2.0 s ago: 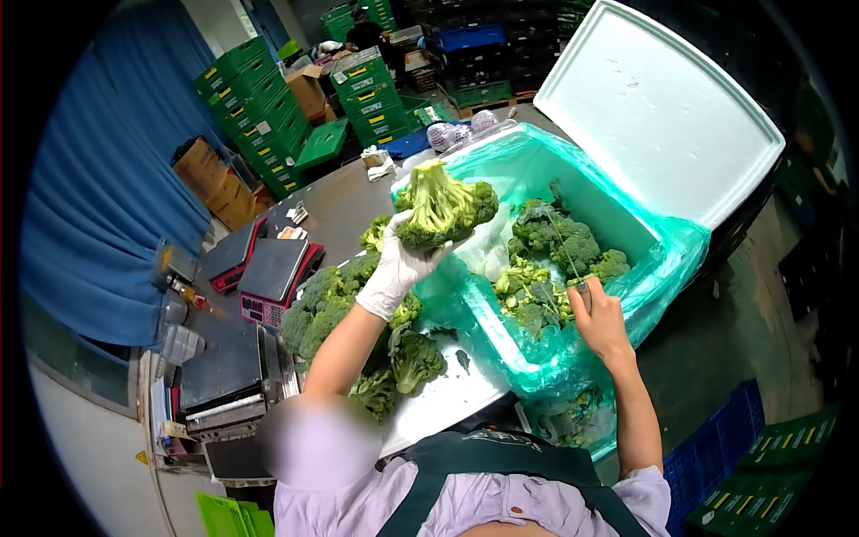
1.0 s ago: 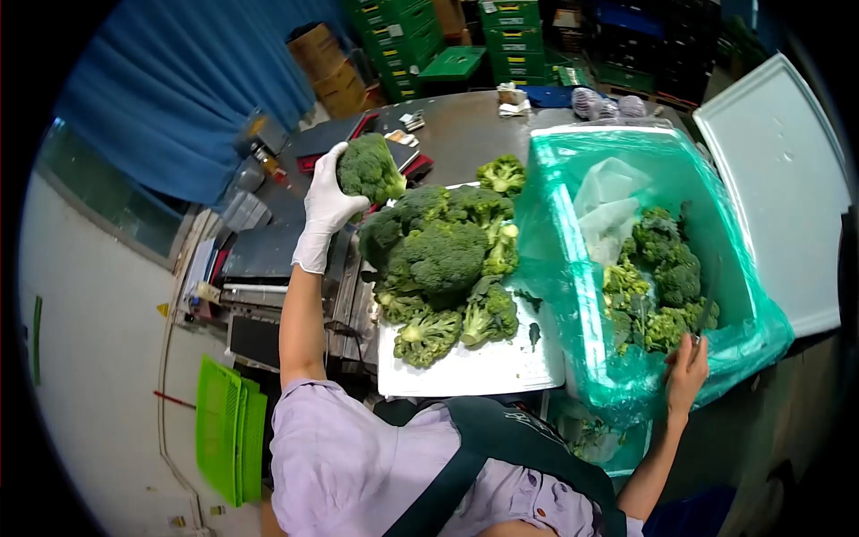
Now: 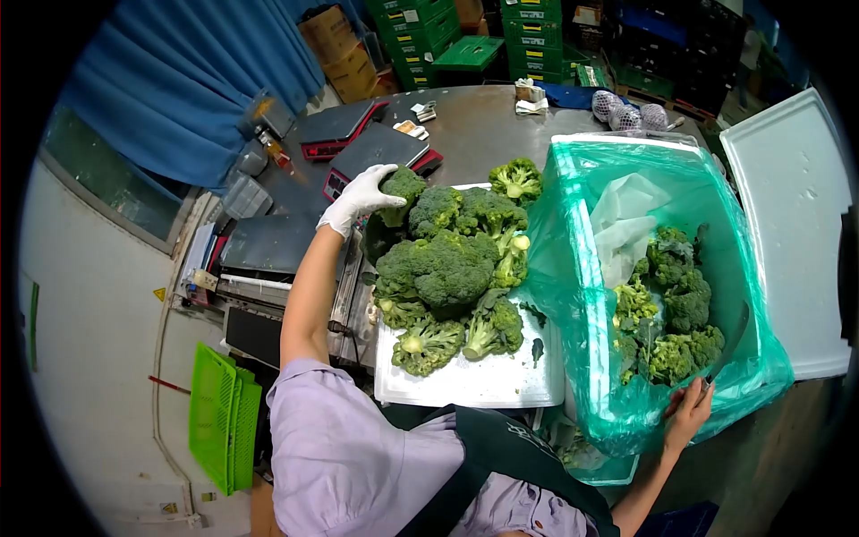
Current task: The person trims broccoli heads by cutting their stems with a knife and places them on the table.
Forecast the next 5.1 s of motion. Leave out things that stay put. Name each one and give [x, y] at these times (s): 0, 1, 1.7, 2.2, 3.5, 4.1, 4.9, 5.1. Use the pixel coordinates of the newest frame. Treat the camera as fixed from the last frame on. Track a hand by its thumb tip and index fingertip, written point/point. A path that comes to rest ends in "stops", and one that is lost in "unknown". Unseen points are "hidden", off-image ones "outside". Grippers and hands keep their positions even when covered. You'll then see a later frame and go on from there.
broccoli head: [436, 211] [439, 211] [434, 177] [621, 286] [673, 271] [663, 257] [665, 307] [665, 313]
knife with curved blade: [726, 353] [732, 352] [718, 365] [680, 289] [669, 352] [694, 394] [678, 360] [675, 358]
left hand: [402, 200]/[396, 167] [449, 229]/[453, 182] [432, 181]/[440, 140] [618, 295]/[649, 232] [670, 302]/[641, 244] [654, 288]/[636, 216] [657, 316]/[668, 263] [658, 318]/[667, 267]
right hand: [698, 380]/[690, 382] [701, 381]/[691, 387] [695, 381]/[690, 384] [617, 333]/[648, 316] [659, 391]/[672, 399] [677, 406]/[688, 415] [682, 404]/[693, 410] [678, 401]/[690, 406]

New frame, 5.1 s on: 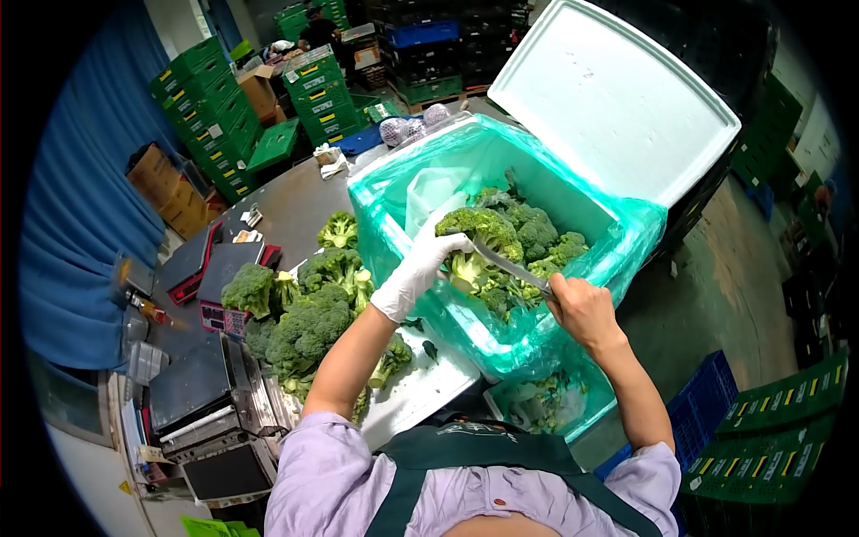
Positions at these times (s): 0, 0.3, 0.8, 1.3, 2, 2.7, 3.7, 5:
broccoli head: [478, 243] [476, 244] [458, 238] [435, 240] [450, 236] [458, 246] [463, 229] [430, 221]
knife with curved blade: [515, 268] [514, 264] [585, 260] [483, 264] [495, 264] [499, 298] [508, 265] [485, 274]
left hand: [470, 250]/[461, 213] [474, 249]/[464, 225] [457, 244]/[436, 210] [439, 239]/[418, 196] [459, 264]/[442, 225] [468, 291]/[450, 231] [449, 256]/[458, 226] [442, 258]/[420, 218]
right hand: [548, 295]/[559, 290] [550, 287]/[557, 287] [579, 269]/[593, 271] [502, 294]/[519, 291] [513, 295]/[531, 294] [517, 326]/[535, 326] [524, 297]/[541, 298] [508, 311]/[528, 310]

